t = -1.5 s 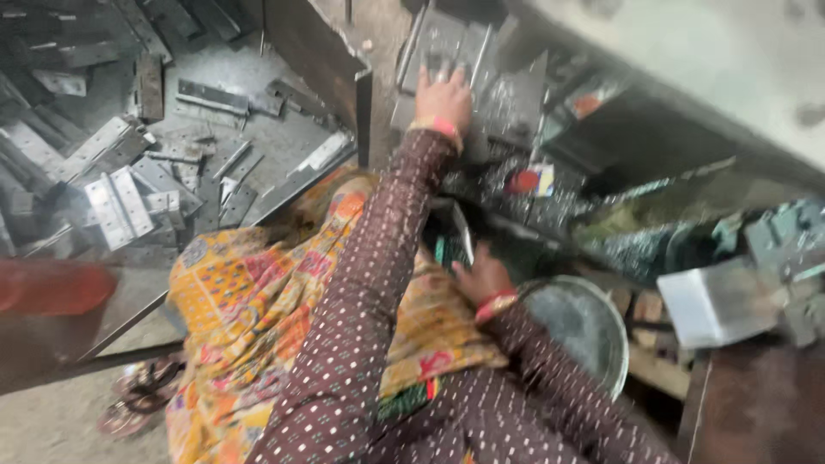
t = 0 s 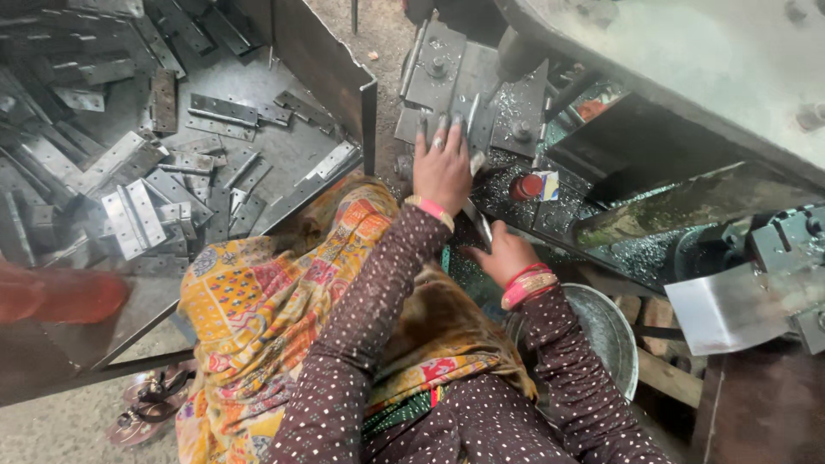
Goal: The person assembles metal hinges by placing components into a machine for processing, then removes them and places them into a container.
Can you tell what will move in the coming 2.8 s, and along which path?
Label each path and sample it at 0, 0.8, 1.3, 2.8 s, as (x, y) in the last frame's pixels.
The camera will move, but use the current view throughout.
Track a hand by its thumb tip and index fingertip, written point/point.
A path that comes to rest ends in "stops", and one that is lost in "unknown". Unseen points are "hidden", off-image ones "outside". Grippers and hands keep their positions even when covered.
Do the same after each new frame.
steel hinge: (464, 116) (465, 95) (474, 84) hidden
left hand: (465, 157)/(458, 131) (464, 142)/(458, 121) (471, 130)/(466, 114) (184, 184)/(185, 169)
right hand: (467, 251)/(498, 234) (455, 267)/(479, 250) (460, 267)/(486, 245) (476, 256)/(505, 238)

